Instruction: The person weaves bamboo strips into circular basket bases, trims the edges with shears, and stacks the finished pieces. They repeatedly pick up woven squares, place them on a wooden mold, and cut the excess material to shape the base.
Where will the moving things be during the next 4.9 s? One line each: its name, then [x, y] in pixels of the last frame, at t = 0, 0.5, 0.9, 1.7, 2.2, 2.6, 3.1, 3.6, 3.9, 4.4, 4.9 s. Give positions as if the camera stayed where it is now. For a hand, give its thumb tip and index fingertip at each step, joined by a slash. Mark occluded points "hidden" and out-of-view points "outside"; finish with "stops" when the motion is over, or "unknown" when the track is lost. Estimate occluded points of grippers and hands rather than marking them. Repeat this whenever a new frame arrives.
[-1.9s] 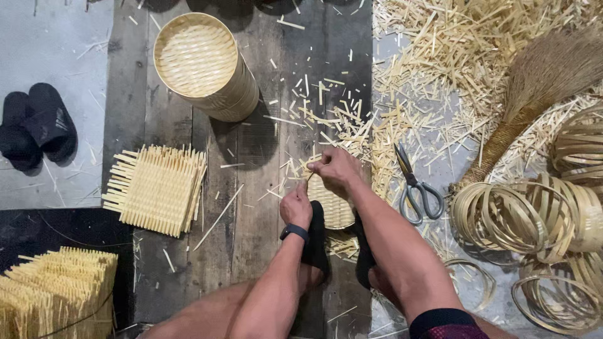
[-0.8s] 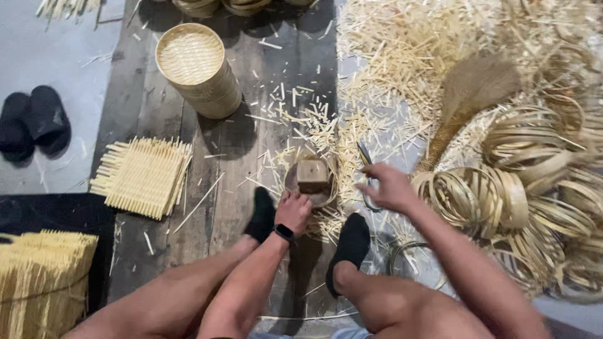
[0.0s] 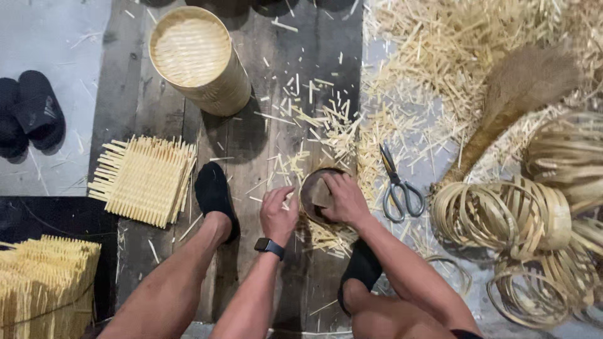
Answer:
metal shears: [396, 184] [395, 186] [386, 194] [369, 184] [376, 186] [372, 184] [371, 187] [371, 187] [360, 183] [362, 183] [366, 187]
left hand: [294, 198]/[292, 188] [331, 209]/[327, 176] [332, 206]/[329, 174] [339, 206]/[328, 172] [334, 208]/[325, 168] [337, 217]/[324, 165] [334, 210]/[317, 170] [315, 205]/[328, 178] [317, 205]/[334, 179] [328, 210]/[320, 170] [326, 210]/[318, 171]
right hand: [320, 213]/[322, 175] [398, 214]/[413, 199] [387, 207]/[403, 196] [380, 194]/[388, 184] [385, 194]/[395, 188] [377, 195]/[390, 192] [385, 198]/[389, 189] [380, 199]/[388, 191] [370, 193]/[380, 187] [369, 194]/[383, 187] [376, 199]/[387, 193]

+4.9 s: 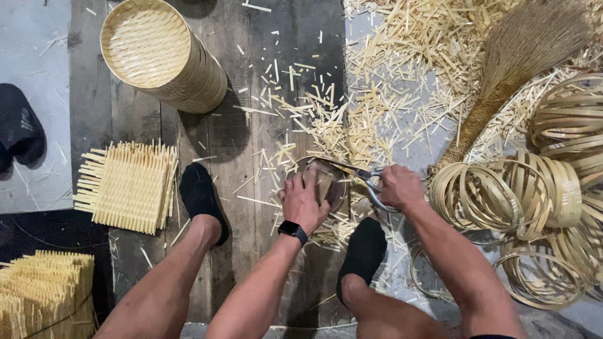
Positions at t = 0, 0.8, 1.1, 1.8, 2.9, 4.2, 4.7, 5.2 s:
metal shears: [366, 176] [362, 176] [391, 163] [401, 164] stops
round wooden mold: [318, 185] [324, 189] [322, 188] [322, 198] [325, 188] [343, 185] [343, 182] [346, 190]
left hand: [323, 204]/[312, 163] [318, 211]/[323, 169] [324, 205]/[320, 167] [311, 171]/[308, 168] [301, 196]/[302, 207] [314, 197]/[310, 192] [336, 187]/[325, 159] [334, 164]/[330, 161]
right hand: [377, 187]/[389, 180] [373, 186]/[387, 179] [387, 178]/[405, 177] [342, 180]/[345, 178] [350, 199]/[355, 206] [341, 195]/[361, 178] [343, 188]/[358, 178] [337, 199]/[353, 183]

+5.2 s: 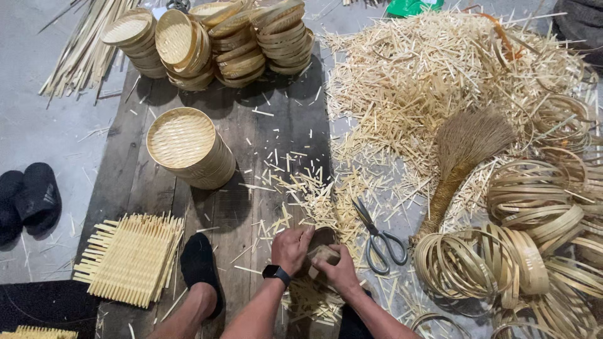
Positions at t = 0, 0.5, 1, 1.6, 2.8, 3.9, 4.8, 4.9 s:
round wooden mold: [322, 252] [316, 247] [320, 272] hidden [302, 250] stops
round woven bamboo basket base: [316, 234] [257, 229] [274, 228] [297, 242] [172, 133] [183, 135] [176, 133] [176, 133]
woven bamboo square: [132, 259] [132, 259] [132, 259] [132, 259] [132, 259] [132, 259] [136, 243] [133, 248]
left hand: [311, 227]/[308, 226] [223, 219]/[233, 229] [243, 238]/[250, 241] [283, 266]/[276, 262] [187, 165]/[190, 163] [150, 131]/[152, 129] [171, 259]/[142, 248] [166, 268]/[146, 267]
right hand: [315, 262]/[330, 249] [328, 255]/[327, 236] [337, 264]/[340, 258] [341, 273]/[339, 270] [335, 282]/[336, 280] [208, 123]/[203, 106] [326, 238]/[326, 219] [353, 266]/[356, 251]

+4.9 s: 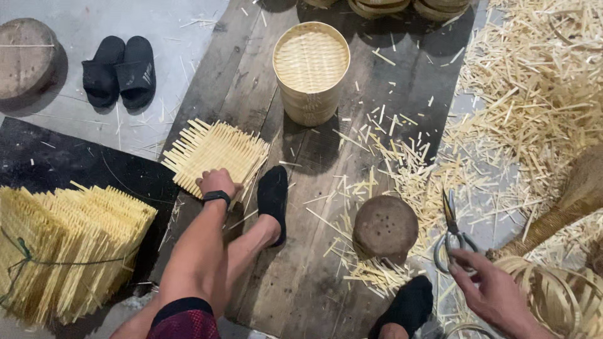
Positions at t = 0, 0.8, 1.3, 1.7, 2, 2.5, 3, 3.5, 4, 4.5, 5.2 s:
woven bamboo square: [219, 158] [205, 161] [384, 229] [382, 223] [379, 222] [380, 218] [402, 226] stops
thin bamboo hoop: hidden hidden hidden hidden hidden hidden hidden outside outside [544, 322] outside
left hand: [241, 188]/[223, 179] [192, 179]/[182, 177] [353, 221]/[350, 219] [350, 216]/[342, 205] [348, 219]/[344, 212] [346, 216]/[338, 217] [356, 203]/[327, 179] [382, 202]/[357, 176] [526, 311]/[505, 271] [483, 273]/[484, 267] [465, 272]/[461, 283]
right hand: [449, 267]/[452, 253] [411, 279]/[406, 276] [413, 231]/[407, 232] [401, 233]/[406, 229] [400, 230]/[406, 226] [442, 237]/[442, 235] [597, 307]/outside outside outside outside [480, 328]/[488, 319]

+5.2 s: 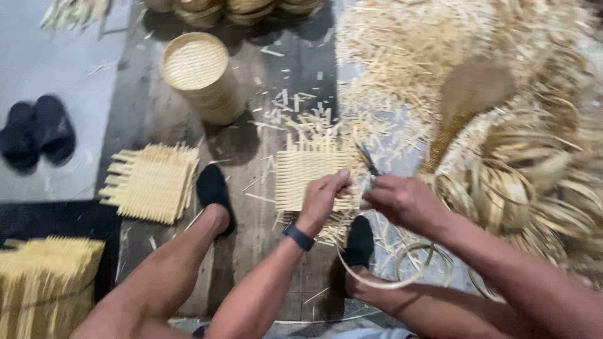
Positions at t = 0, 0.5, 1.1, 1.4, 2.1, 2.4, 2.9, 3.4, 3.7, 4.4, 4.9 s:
woven bamboo square: [307, 179] [307, 179] [307, 179] [307, 179] [307, 179] [307, 179] [307, 179] [307, 179] [307, 179] [307, 179] [334, 173]
thin bamboo hoop: [382, 252] [365, 258] [338, 204] [326, 193] [319, 166] [321, 179] [318, 176] [325, 177] [327, 175] [325, 176] [330, 180]
left hand: [348, 174]/[354, 187] [326, 173]/[341, 196] [292, 149]/[294, 167] [288, 151]/[284, 169] [290, 166]/[288, 164] [296, 178]/[292, 175] [293, 175]/[288, 175] [301, 175]/[294, 178] [301, 176]/[296, 177] [299, 178]/[290, 177] [325, 151]/[324, 150]
right hand: [364, 207]/[368, 198] [333, 212]/[333, 203] [361, 150]/[355, 163] [361, 151]/[362, 167] [349, 170]/[352, 168] [348, 174]/[349, 172] [345, 171]/[347, 169] [352, 172]/[353, 172] [353, 170]/[354, 171] [356, 167]/[360, 166] [325, 202]/[325, 210]

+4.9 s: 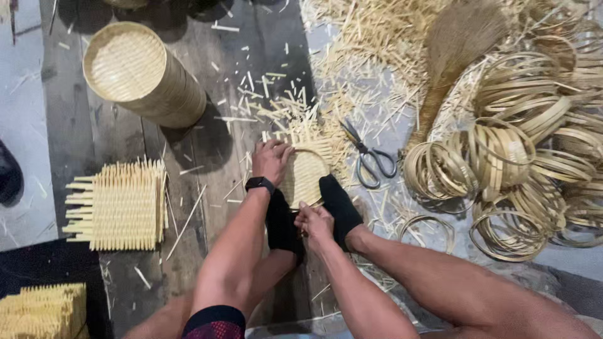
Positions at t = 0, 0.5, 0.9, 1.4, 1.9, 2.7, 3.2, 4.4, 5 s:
round wooden mold: hidden hidden hidden hidden hidden hidden hidden [296, 203] [298, 184]
woven bamboo square: [304, 175] [301, 178] [300, 178] [301, 179] [294, 186] [304, 198] [299, 193] hidden hidden
thin bamboo hoop: [303, 179] [301, 180] [300, 181] [300, 182] [294, 186] [302, 197] [297, 191] hidden hidden
left hand: [290, 148]/[289, 146] [285, 151]/[285, 149] [286, 152]/[285, 152] [284, 154]/[285, 156] [282, 156]/[281, 159] [282, 155]/[268, 149] [268, 181]/[266, 186] [240, 217]/[237, 212] [252, 195]/[248, 191]
right hand: [302, 202]/[305, 210] [299, 208]/[301, 221] [299, 207]/[300, 217] [297, 209]/[304, 221] [292, 150]/[297, 155] [285, 150]/[286, 152] [269, 164]/[285, 160] [341, 179]/[341, 147] [289, 204]/[301, 162]

